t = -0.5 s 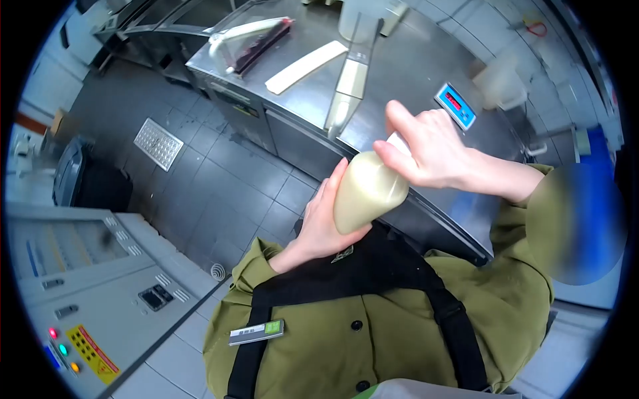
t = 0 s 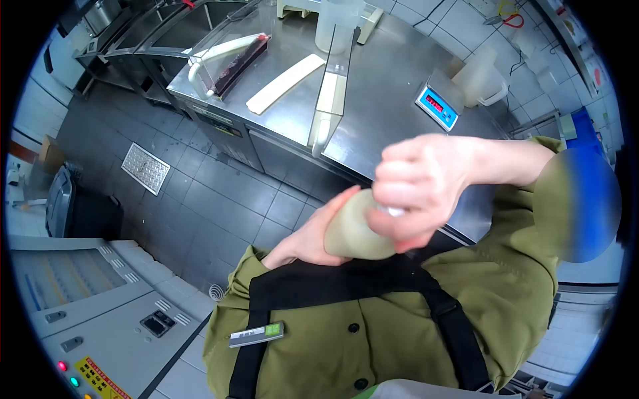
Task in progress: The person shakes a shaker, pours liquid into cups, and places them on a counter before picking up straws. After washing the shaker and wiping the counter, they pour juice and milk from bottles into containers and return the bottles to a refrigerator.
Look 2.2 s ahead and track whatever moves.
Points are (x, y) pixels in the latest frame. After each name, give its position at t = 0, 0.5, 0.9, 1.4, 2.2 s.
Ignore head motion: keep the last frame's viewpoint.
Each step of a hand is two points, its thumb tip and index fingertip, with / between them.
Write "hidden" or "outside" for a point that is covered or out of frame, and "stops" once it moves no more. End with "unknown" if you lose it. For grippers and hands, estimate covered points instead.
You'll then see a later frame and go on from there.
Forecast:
plastic milk bottle: (359, 227) (332, 162) (326, 160) (331, 167) (349, 163)
white bottle cap: (393, 209) (410, 121) (414, 84) (437, 130) (438, 143)
left hand: (347, 262)/(358, 191) (342, 193)/(306, 133) (341, 185)/(303, 136) (350, 178)/(313, 135) (368, 165)/(332, 137)
right hand: (396, 237)/(381, 204) (386, 121)/(358, 122) (414, 95)/(409, 72) (433, 141)/(438, 120) (433, 153)/(439, 133)

